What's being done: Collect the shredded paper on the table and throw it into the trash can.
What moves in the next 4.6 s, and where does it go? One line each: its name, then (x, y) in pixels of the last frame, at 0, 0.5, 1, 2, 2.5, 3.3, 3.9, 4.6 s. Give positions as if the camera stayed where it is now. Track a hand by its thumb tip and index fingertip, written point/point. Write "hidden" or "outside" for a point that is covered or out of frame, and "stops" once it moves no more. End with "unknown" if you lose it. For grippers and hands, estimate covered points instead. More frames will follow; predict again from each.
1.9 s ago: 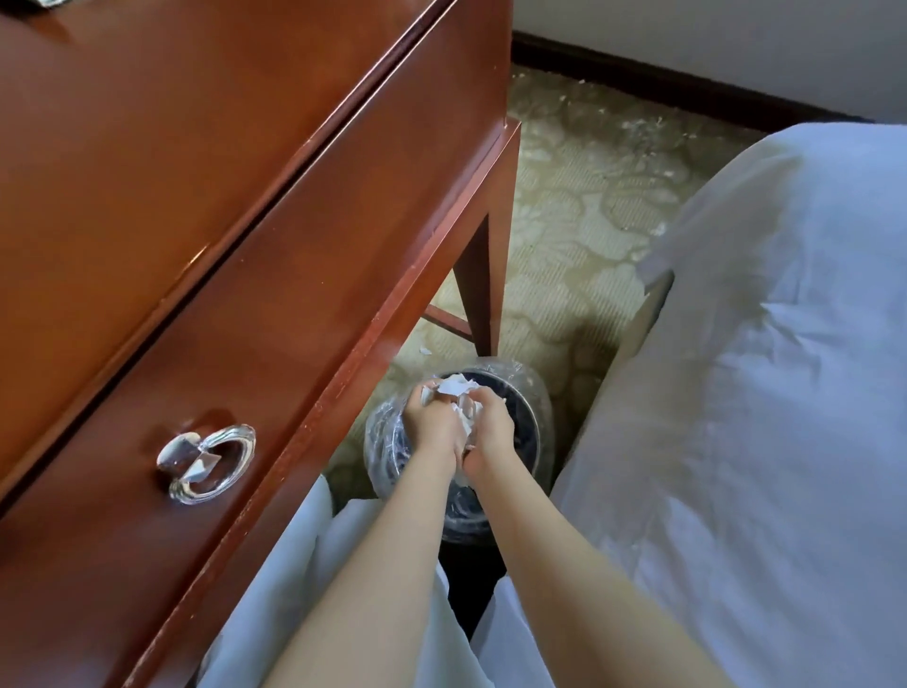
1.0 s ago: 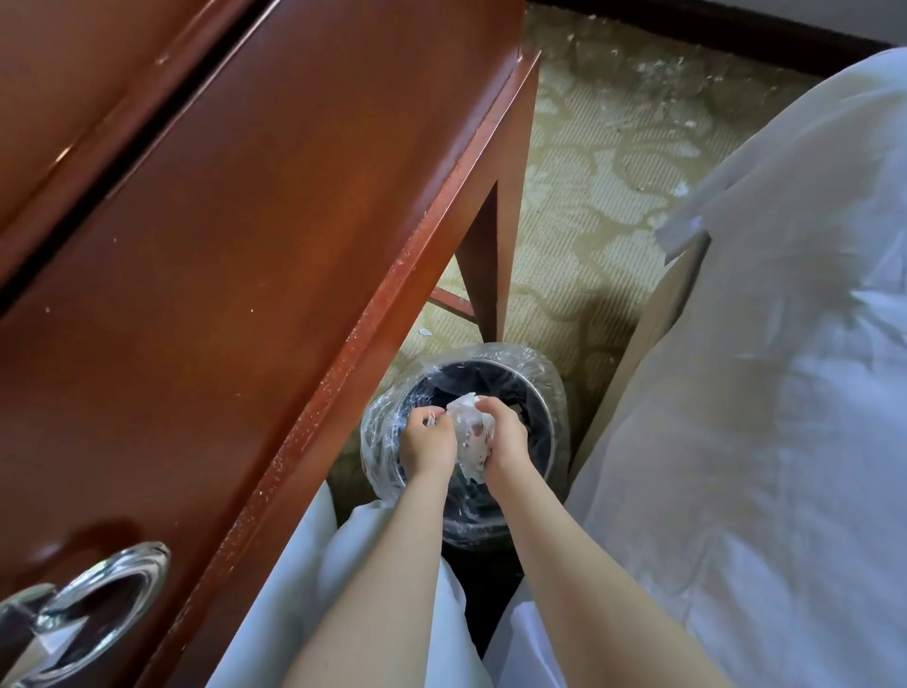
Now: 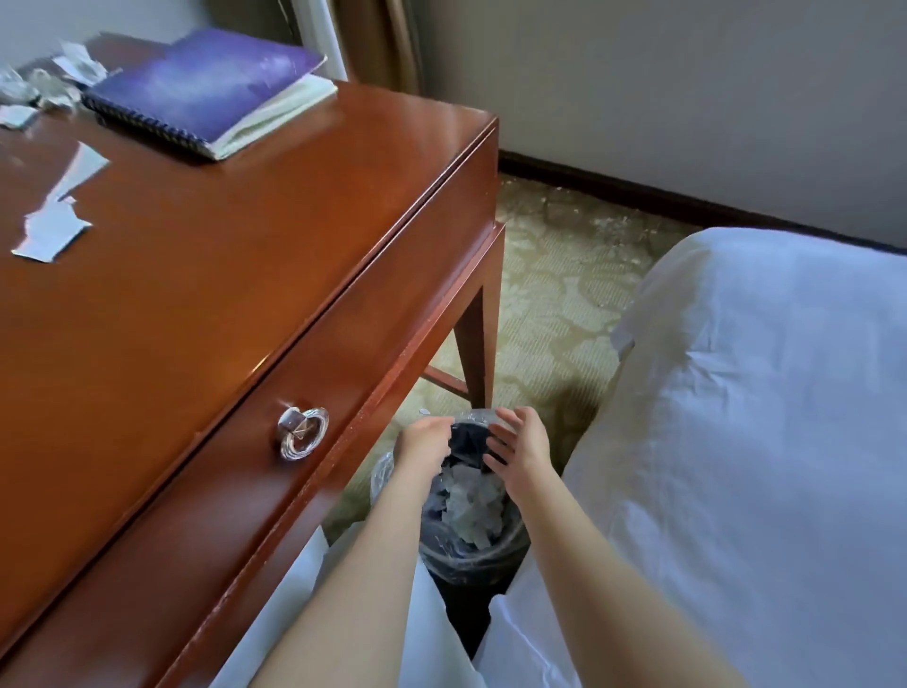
left hand: (445, 423)/(460, 421) (465, 319)/(498, 312) (139, 172)/(184, 157) (92, 228)/(56, 208) (36, 209)/(20, 199) outside outside outside
right hand: (513, 414)/(489, 411) (532, 313)/(505, 318) (313, 192)/(285, 186) (72, 158)/(63, 133) (57, 177)/(62, 158) (51, 207)/(63, 194) (28, 153)/(14, 156) (57, 206)/(53, 191)

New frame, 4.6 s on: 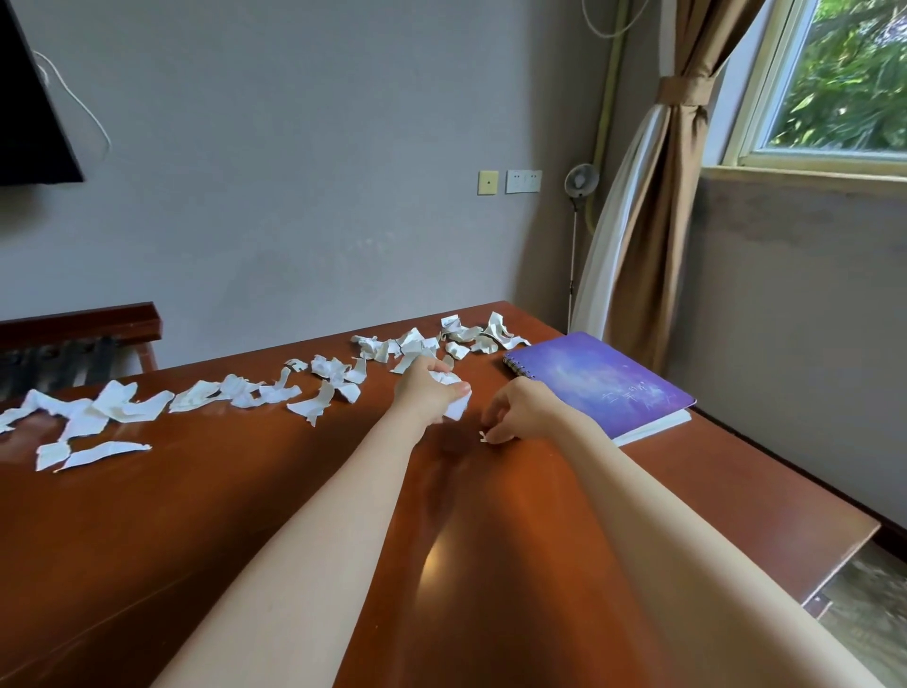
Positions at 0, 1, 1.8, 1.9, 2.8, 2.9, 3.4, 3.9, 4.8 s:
bunch of white paper scraps: (461, 339) (461, 339) (461, 339) (444, 343) (447, 349) (449, 353) (450, 363) (458, 377) (459, 354)
left hand: (465, 382)/(446, 363) (462, 379)/(442, 379) (421, 316)/(422, 320) (410, 315)/(413, 320) (439, 331)/(432, 333) (430, 325)/(428, 328) (445, 348)/(435, 337) (450, 349)/(440, 339) (433, 315)/(455, 323)
right hand: (486, 438)/(482, 422) (484, 428)/(477, 434) (474, 357)/(483, 310) (463, 361)/(474, 307) (462, 337)/(449, 335) (457, 313)/(447, 315) (448, 331)/(440, 317) (472, 389)/(454, 352) (464, 321)/(447, 333)

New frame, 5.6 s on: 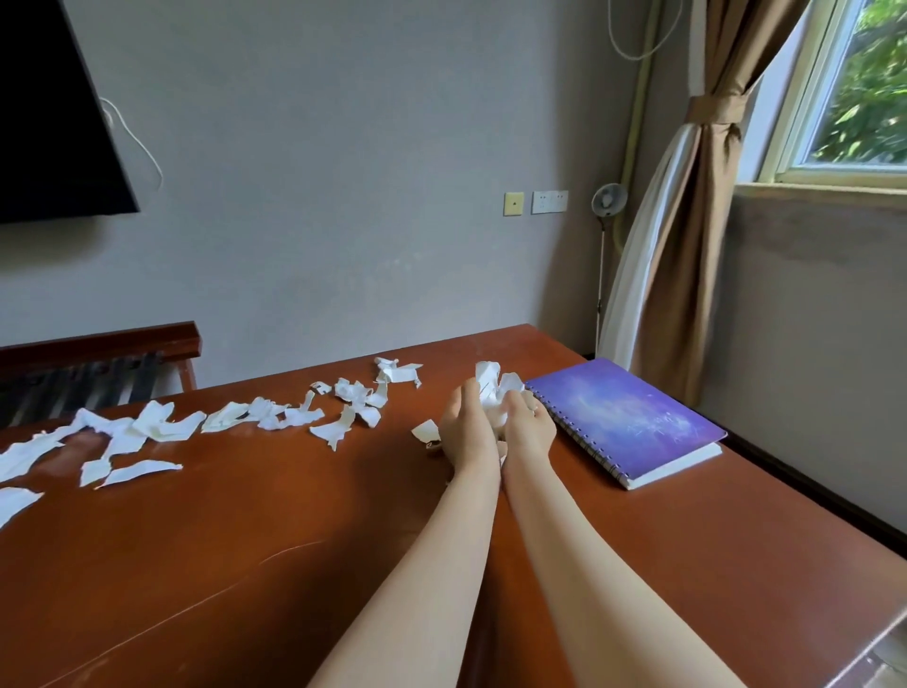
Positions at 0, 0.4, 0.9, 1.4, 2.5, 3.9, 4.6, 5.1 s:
bunch of white paper scraps: (495, 397) (495, 398) (507, 421) (684, 492) outside outside outside outside
left hand: (472, 385)/(490, 389) (473, 385)/(484, 392) (487, 405)/(501, 407) (649, 467)/(664, 466) outside outside outside outside
right hand: (503, 407)/(520, 414) (507, 411)/(520, 409) (520, 432)/(526, 433) (697, 514)/(716, 527) outside outside outside outside

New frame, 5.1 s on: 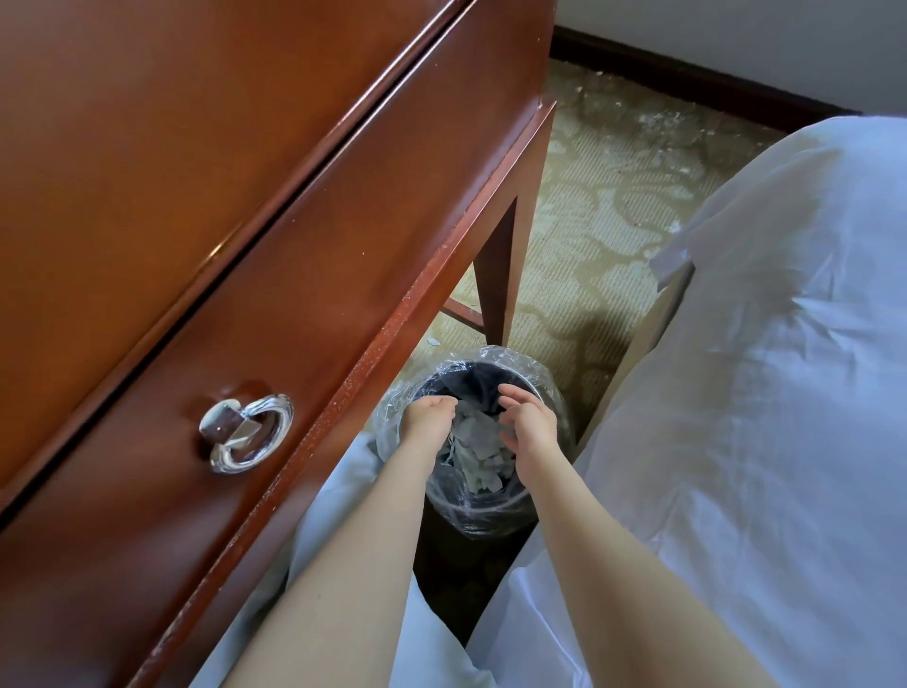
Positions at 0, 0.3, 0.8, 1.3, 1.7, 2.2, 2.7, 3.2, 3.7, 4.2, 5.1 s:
left hand: (451, 397)/(457, 399) (457, 374)/(469, 373) (504, 255)/(552, 266) unknown
right hand: (507, 429)/(494, 391) (519, 408)/(503, 370) (568, 332)/(543, 269) (391, 40)/outside unknown

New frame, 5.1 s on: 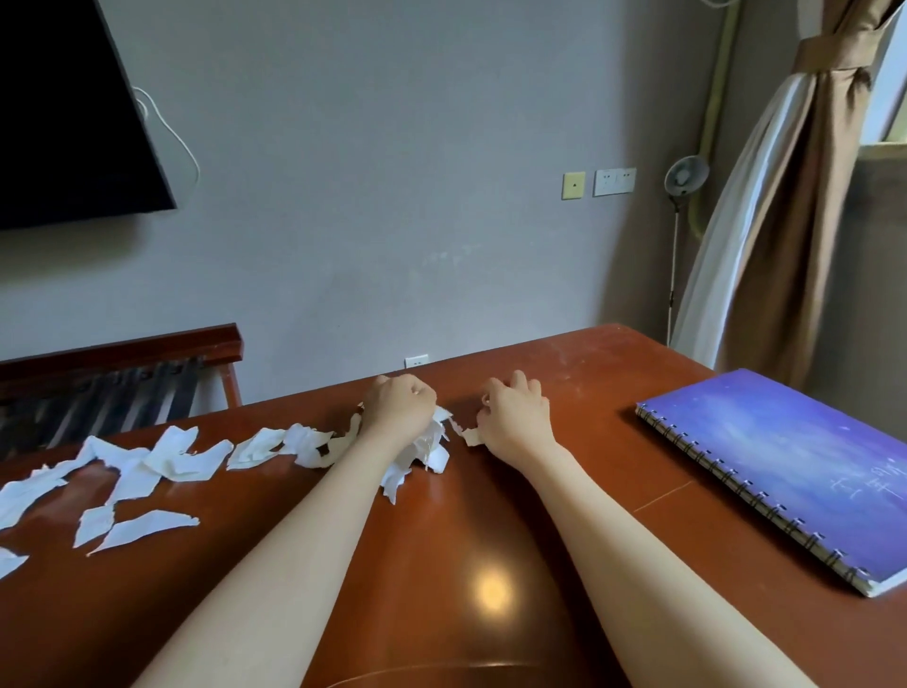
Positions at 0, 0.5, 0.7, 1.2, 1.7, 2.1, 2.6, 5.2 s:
bunch of white paper scraps: (422, 443) (454, 448) (460, 448) (449, 436) (457, 438) (469, 416) (595, 457) outside
left hand: (419, 390)/(433, 401) (452, 406)/(457, 407) (453, 411)/(458, 405) (453, 406)/(439, 407) (445, 395)/(455, 401) (470, 382)/(487, 391) (581, 435)/(639, 422) outside
right hand: (490, 407)/(486, 391) (476, 407)/(457, 386) (472, 466)/(452, 431) (459, 460)/(458, 402) (460, 401)/(436, 410) (462, 374)/(455, 375) (596, 417)/(560, 414) outside

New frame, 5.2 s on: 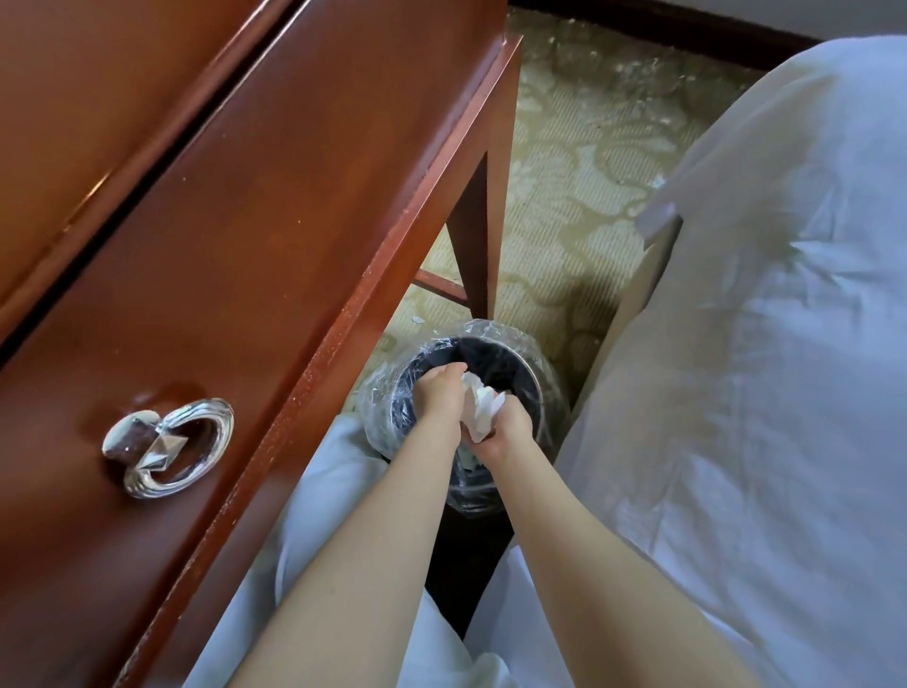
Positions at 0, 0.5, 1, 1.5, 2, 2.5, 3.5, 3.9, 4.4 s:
bunch of white paper scraps: (480, 407) (471, 429) (471, 429) (471, 429) (471, 429) hidden hidden hidden hidden
left hand: (463, 365)/(460, 362) (452, 372)/(459, 369) (461, 315)/(501, 299) outside unknown
right hand: (483, 404)/(463, 395) (506, 408)/(494, 406) (556, 342)/(523, 326) (531, 183)/(468, 115) unknown

